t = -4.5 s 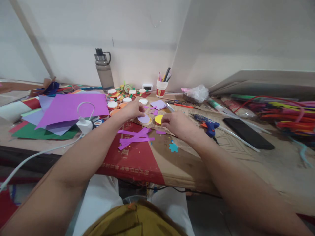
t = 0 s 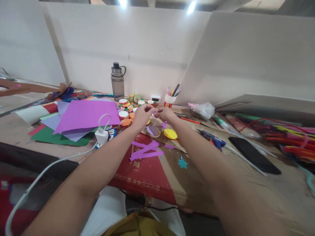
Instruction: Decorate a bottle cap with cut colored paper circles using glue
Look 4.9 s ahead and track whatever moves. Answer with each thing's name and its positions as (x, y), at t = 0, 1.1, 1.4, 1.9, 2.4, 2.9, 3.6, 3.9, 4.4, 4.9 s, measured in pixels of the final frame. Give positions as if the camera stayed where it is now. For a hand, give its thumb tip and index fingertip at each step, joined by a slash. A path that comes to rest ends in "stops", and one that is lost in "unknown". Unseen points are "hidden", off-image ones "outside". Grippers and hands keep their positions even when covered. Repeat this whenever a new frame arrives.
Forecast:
small purple paper piece: (155, 110) (171, 114) (172, 112) (172, 113) (172, 112) (171, 115) (170, 116) (169, 117) stops
left hand: (155, 109)/(154, 110) (172, 116)/(169, 119) (172, 115)/(169, 119) (172, 116)/(170, 116) (173, 115)/(170, 113) (171, 115)/(170, 116) (171, 114)/(169, 117) (169, 109)/(170, 116) (171, 118)/(168, 120) (170, 116)/(168, 118)

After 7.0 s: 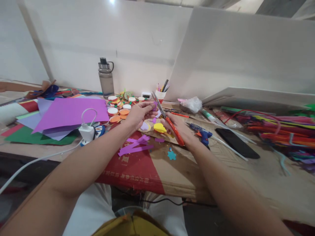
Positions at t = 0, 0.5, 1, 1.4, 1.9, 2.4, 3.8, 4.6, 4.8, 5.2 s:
scissors with red and yellow handles: (166, 119) (165, 119) (164, 119) (165, 119) (166, 120) (169, 117) (182, 113) (182, 112) (177, 114) (169, 117)
small purple paper piece: (156, 105) (155, 105) (155, 105) (155, 105) (155, 104) (154, 107) (166, 117) (166, 118) (165, 115) (156, 103)
left hand: (154, 105)/(155, 105) (154, 105)/(154, 105) (154, 106)/(154, 105) (154, 106)/(154, 106) (155, 106)/(154, 106) (155, 108)/(155, 109) (166, 118)/(164, 120) (166, 118)/(163, 120) (164, 114)/(162, 116) (153, 103)/(154, 102)
right hand: (159, 121)/(158, 119) (159, 121)/(159, 121) (158, 121)/(160, 123) (158, 122)/(160, 122) (159, 121)/(159, 122) (162, 118)/(162, 118) (169, 116)/(171, 109) (167, 116)/(169, 109) unknown

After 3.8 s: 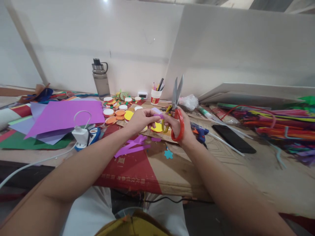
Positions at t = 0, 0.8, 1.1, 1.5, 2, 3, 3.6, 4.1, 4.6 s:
scissors with red and yellow handles: (176, 111) (174, 112) (170, 114) (163, 117) (161, 118) stops
small purple paper piece: (161, 117) (161, 117) (160, 115) (150, 103) (151, 103) (151, 103) (151, 104) (151, 103) (149, 105)
left hand: (161, 118)/(160, 120) (161, 118)/(159, 119) (159, 114)/(157, 116) (148, 103)/(149, 102) (149, 103)/(149, 103) (149, 105)/(149, 105) (149, 104)/(150, 104) (149, 103)/(150, 103) (149, 103)/(148, 105)

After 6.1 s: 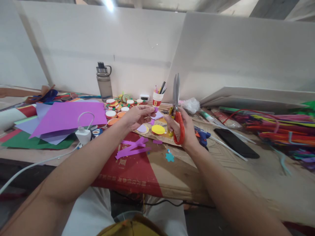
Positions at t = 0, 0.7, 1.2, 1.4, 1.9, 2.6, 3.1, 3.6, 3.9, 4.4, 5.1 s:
scissors with red and yellow handles: (169, 117) (177, 112) (173, 114) (172, 114) (165, 119) (176, 114) (179, 113) (178, 112) (166, 118) (166, 118) (182, 113)
small purple paper piece: (156, 110) (164, 118) (156, 108) (156, 108) (153, 104) (158, 114) (165, 117) (163, 119) (161, 121) (162, 121) (166, 120)
left hand: (156, 109)/(155, 110) (165, 118)/(162, 121) (154, 108)/(154, 111) (154, 107)/(154, 109) (150, 104)/(151, 106) (158, 110)/(157, 112) (166, 118)/(164, 119) (161, 121)/(161, 122) (161, 127)/(161, 127) (160, 128)/(161, 128) (168, 123)/(166, 125)

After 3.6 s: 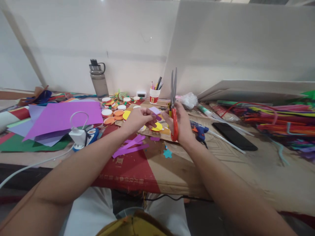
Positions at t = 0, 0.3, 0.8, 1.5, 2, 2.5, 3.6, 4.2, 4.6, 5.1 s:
scissors with red and yellow handles: (173, 108) (162, 115) (162, 115) (178, 109) (178, 108) (169, 111) (158, 119) stops
small purple paper piece: (158, 116) (157, 118) (157, 118) (162, 116) (161, 116) (154, 107) (146, 100) stops
left hand: (157, 118)/(157, 119) (158, 124)/(157, 124) (157, 125)/(158, 125) (164, 120)/(162, 122) (162, 120)/(161, 121) (156, 111)/(154, 112) (147, 104)/(148, 105) stops
right hand: (160, 112)/(164, 105) (158, 120)/(155, 109) (160, 121)/(155, 109) (164, 112)/(166, 105) (164, 112)/(166, 105) (159, 110)/(161, 108) (151, 121)/(154, 124) stops

